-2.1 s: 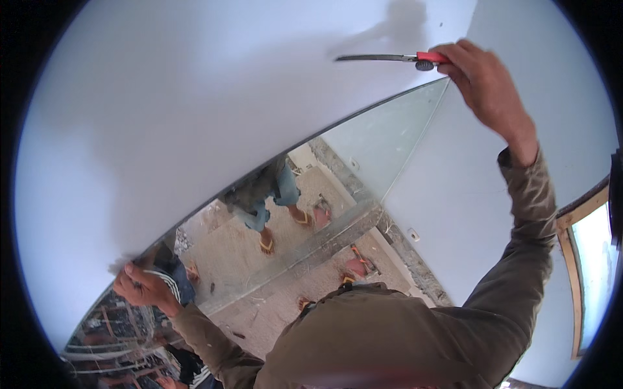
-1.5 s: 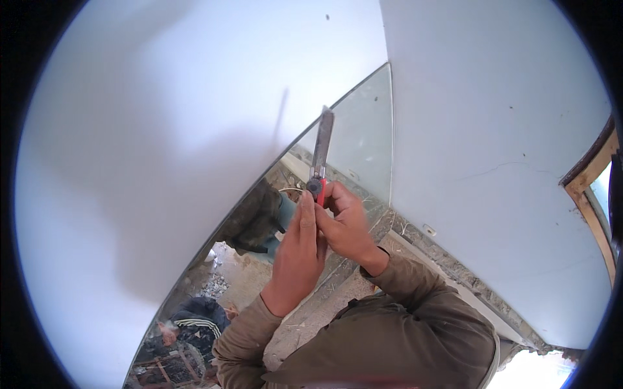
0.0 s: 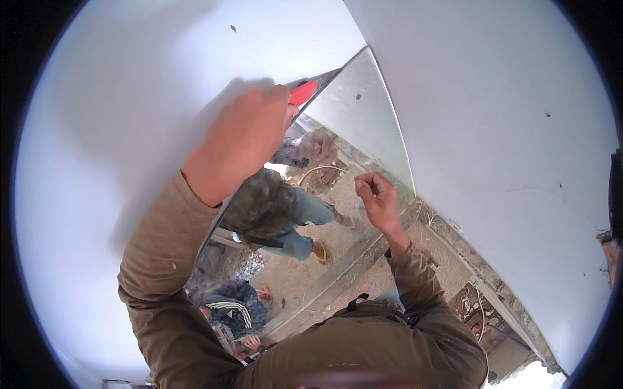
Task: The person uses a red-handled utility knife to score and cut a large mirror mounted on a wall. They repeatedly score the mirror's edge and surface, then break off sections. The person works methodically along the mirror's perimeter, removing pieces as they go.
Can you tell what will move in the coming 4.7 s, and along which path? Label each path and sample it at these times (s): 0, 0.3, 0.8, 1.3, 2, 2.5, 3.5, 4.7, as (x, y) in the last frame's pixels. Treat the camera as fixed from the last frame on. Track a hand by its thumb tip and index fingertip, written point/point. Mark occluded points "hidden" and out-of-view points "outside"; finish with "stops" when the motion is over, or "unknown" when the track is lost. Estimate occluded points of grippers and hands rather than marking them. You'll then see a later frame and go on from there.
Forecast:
red-handled utility knife: (301, 93) (283, 111) (257, 145) (244, 162) (211, 224) (165, 275) (296, 93) (236, 178)
left hand: (289, 110)/(275, 109) (272, 133)/(259, 134) (249, 168)/(234, 159) (234, 181)/(221, 176) (206, 243)/(192, 243) (161, 287)/(153, 293) (288, 107)/(272, 108) (227, 197)/(212, 196)
right hand: (356, 182)/(355, 181) (357, 109)/(361, 86) (343, 82)/(341, 61) (342, 82)/(340, 67) (342, 86)/(346, 67) (351, 86)/(344, 67) (300, 165)/(307, 138) (289, 172)/(326, 130)

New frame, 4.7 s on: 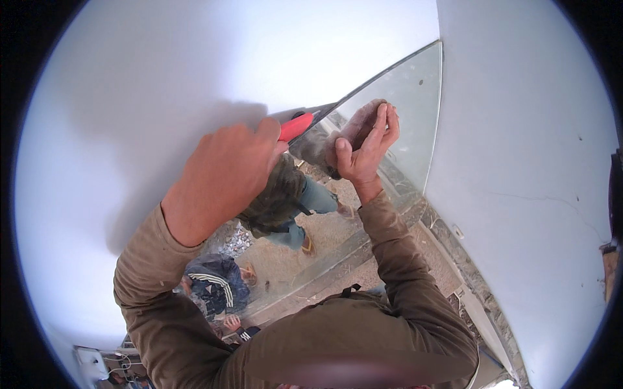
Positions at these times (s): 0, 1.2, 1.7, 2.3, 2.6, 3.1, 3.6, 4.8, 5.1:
red-handled utility knife: (295, 126) (251, 169) (232, 189) (209, 216) (212, 215) (189, 243) (161, 274) (133, 322) (189, 297)
left hand: (278, 146)/(259, 142) (230, 191)/(220, 189) (222, 207)/(208, 204) (200, 236)/(190, 228) (205, 234)/(192, 229) (183, 258)/(171, 257) (158, 284)/(144, 281) (151, 343)/(138, 331) (214, 300)/(197, 294)
right hand: (338, 139)/(383, 107) (341, 135)/(353, 88) (345, 125)/(356, 92) (322, 157)/(330, 118) (297, 173)/(300, 132) (306, 164)/(313, 128) (314, 146)/(322, 118) (236, 286)/(229, 258) (196, 322)/(188, 300)

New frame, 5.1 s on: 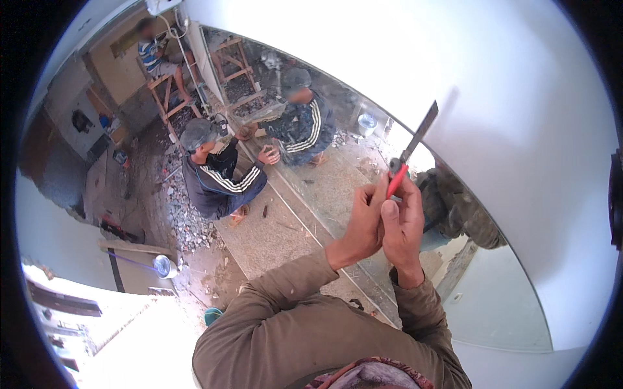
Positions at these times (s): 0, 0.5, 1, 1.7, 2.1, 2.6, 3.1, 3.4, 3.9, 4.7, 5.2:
red-handled utility knife: (398, 173) (380, 61) (328, 57) (360, 84) (452, 152) (471, 168) (525, 194) (476, 168) (488, 189) (465, 164) (501, 213)
left hand: (393, 204)/(387, 173) (407, 166)/(415, 132) (404, 165)/(413, 145) (313, 60)/(310, 58) (384, 119)/(388, 105) (431, 146)/(424, 142) (437, 136)/(414, 147) stops
right hand: (389, 202)/(396, 173) (393, 66)/(384, 45) (336, 56)/(327, 50) (369, 81)/(358, 80) (470, 158)/(450, 147) (482, 183)/(472, 166) (550, 210)/(525, 183) (493, 174)/(484, 165) (494, 189)/(480, 180) (478, 174)/(460, 160) (525, 215)/(505, 197)

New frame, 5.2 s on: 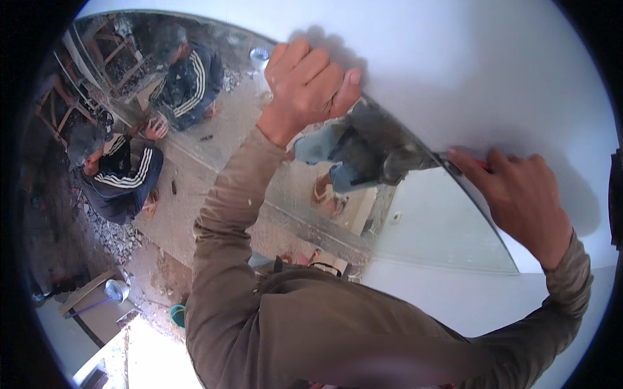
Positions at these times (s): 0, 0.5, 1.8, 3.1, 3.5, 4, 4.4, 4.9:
red-handled utility knife: (456, 164) (417, 110) (461, 170) (479, 166) (409, 100) (403, 106) (460, 165) (488, 204)
left hand: (356, 68)/(322, 87) (342, 83)/(328, 81) (341, 53)/(298, 75) (329, 53)/(293, 78) (326, 51)/(291, 74) (325, 55)/(299, 68) (319, 52)/(292, 69) (286, 46)/(276, 50)
right hand: (488, 168)/(460, 145) (455, 119)/(412, 93) (492, 172)/(462, 153) (496, 175)/(470, 147) (439, 120)/(406, 91) (421, 123)/(409, 108) (478, 176)/(467, 167) (500, 215)/(492, 205)

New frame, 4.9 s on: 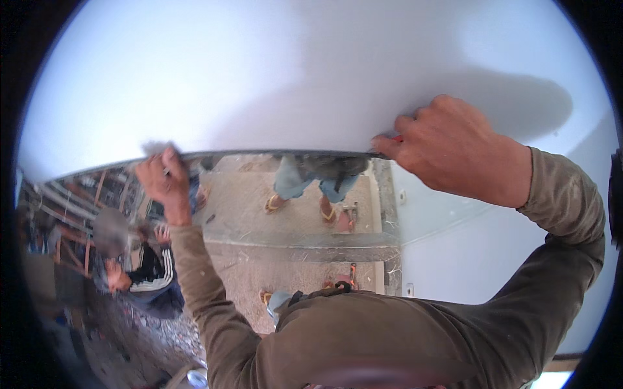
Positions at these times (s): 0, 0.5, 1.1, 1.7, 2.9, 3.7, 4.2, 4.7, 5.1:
red-handled utility knife: (389, 142) (515, 162) (527, 170) (534, 172) (532, 176) (536, 167) (514, 168) (518, 169) (525, 169)
left hand: (166, 148)/(166, 152) (152, 149)/(150, 153) (152, 148)/(148, 150) (151, 150)/(149, 149) (148, 151)/(147, 155) (146, 153)/(146, 158) (152, 149)/(151, 155) (150, 147)/(149, 151) (150, 146)/(148, 149)
right hand: (415, 143)/(396, 139) (528, 160)/(522, 161) (544, 168)/(533, 163) (543, 172)/(542, 172) (539, 177)/(539, 179) (545, 163)/(544, 160) (530, 167)/(527, 165) (530, 168)/(525, 164) (536, 169)/(534, 163)

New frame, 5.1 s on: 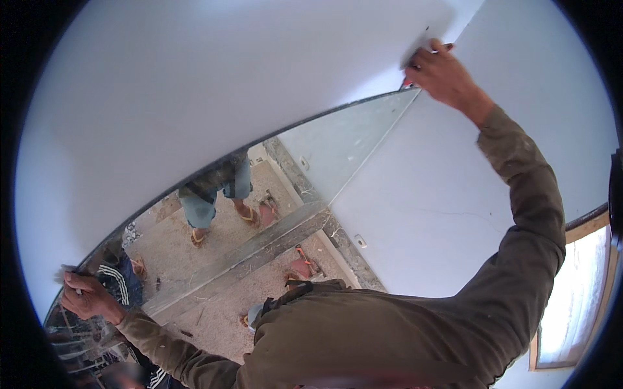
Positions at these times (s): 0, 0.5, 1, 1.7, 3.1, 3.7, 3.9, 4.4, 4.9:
red-handled utility knife: (408, 81) (420, 79) (441, 71) (430, 138) (141, 210) (66, 253) (66, 261) (87, 235) (112, 210)
left hand: (63, 269)/(63, 272) (63, 269)/(66, 273) (61, 269)/(66, 276) (62, 266)/(65, 270) (73, 280)/(59, 280) (68, 278)/(64, 275) (63, 289)/(58, 286) (56, 280)/(58, 286) (55, 278)/(61, 290)
right hand: (421, 75)/(416, 70) (430, 73)/(425, 69) (445, 69)/(451, 62) (427, 141)/(432, 140) (157, 211)/(127, 200) (69, 242)/(58, 247) (66, 251)/(58, 254) (84, 226)/(81, 228) (113, 196)/(101, 205)

